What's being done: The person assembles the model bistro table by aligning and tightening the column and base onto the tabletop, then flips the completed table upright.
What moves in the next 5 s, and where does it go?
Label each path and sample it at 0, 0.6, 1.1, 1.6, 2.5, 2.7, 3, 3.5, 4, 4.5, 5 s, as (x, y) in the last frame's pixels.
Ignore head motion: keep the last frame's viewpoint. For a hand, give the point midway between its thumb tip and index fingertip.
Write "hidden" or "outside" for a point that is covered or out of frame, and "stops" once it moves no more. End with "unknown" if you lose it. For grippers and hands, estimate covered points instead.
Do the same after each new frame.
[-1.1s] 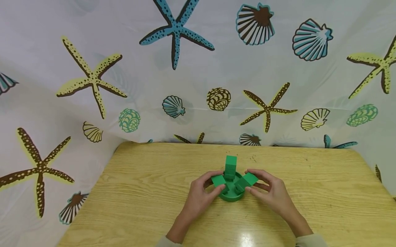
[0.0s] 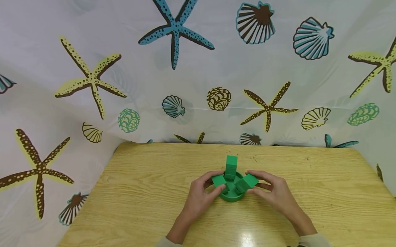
green table leg: (246, 184) (242, 184) (241, 183) (239, 182) (237, 179) (237, 179) (238, 178) (240, 178) (243, 179) (243, 180) (245, 183)
right hand: (233, 175) (232, 176) (226, 174) (227, 172) (223, 170) (222, 169) (223, 169) (228, 168) (229, 169) (233, 169) (237, 175)

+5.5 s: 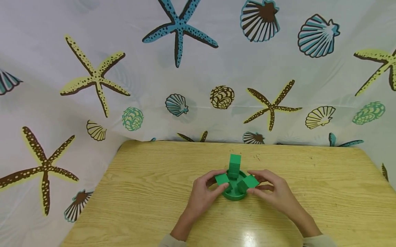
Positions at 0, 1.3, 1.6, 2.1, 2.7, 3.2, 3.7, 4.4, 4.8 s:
green table leg: (247, 184) (241, 184) (240, 183) (240, 180) (242, 178) (246, 178) (247, 179) (246, 183) (247, 183)
right hand: (233, 175) (226, 175) (225, 174) (227, 171) (228, 167) (232, 167) (232, 170) (230, 175) (230, 175)

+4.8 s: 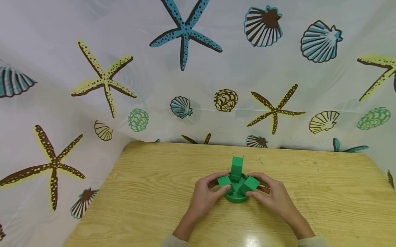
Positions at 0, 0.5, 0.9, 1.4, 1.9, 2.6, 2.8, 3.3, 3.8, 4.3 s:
green table leg: (249, 186) (249, 185) (249, 186) (249, 186) (250, 173) (251, 164) (250, 163) (251, 159) (251, 161) hidden
green round tabletop with legs: (236, 190) (236, 190) (236, 190) (236, 190) (238, 184) (239, 178) stops
left hand: (216, 173) (216, 173) (214, 174) (215, 178) (217, 170) (215, 168) (215, 169) (213, 165) (215, 165) (217, 166)
right hand: (232, 177) (232, 177) (231, 176) (230, 180) (233, 175) (236, 172) (237, 172) (236, 171) (239, 168) (237, 167)

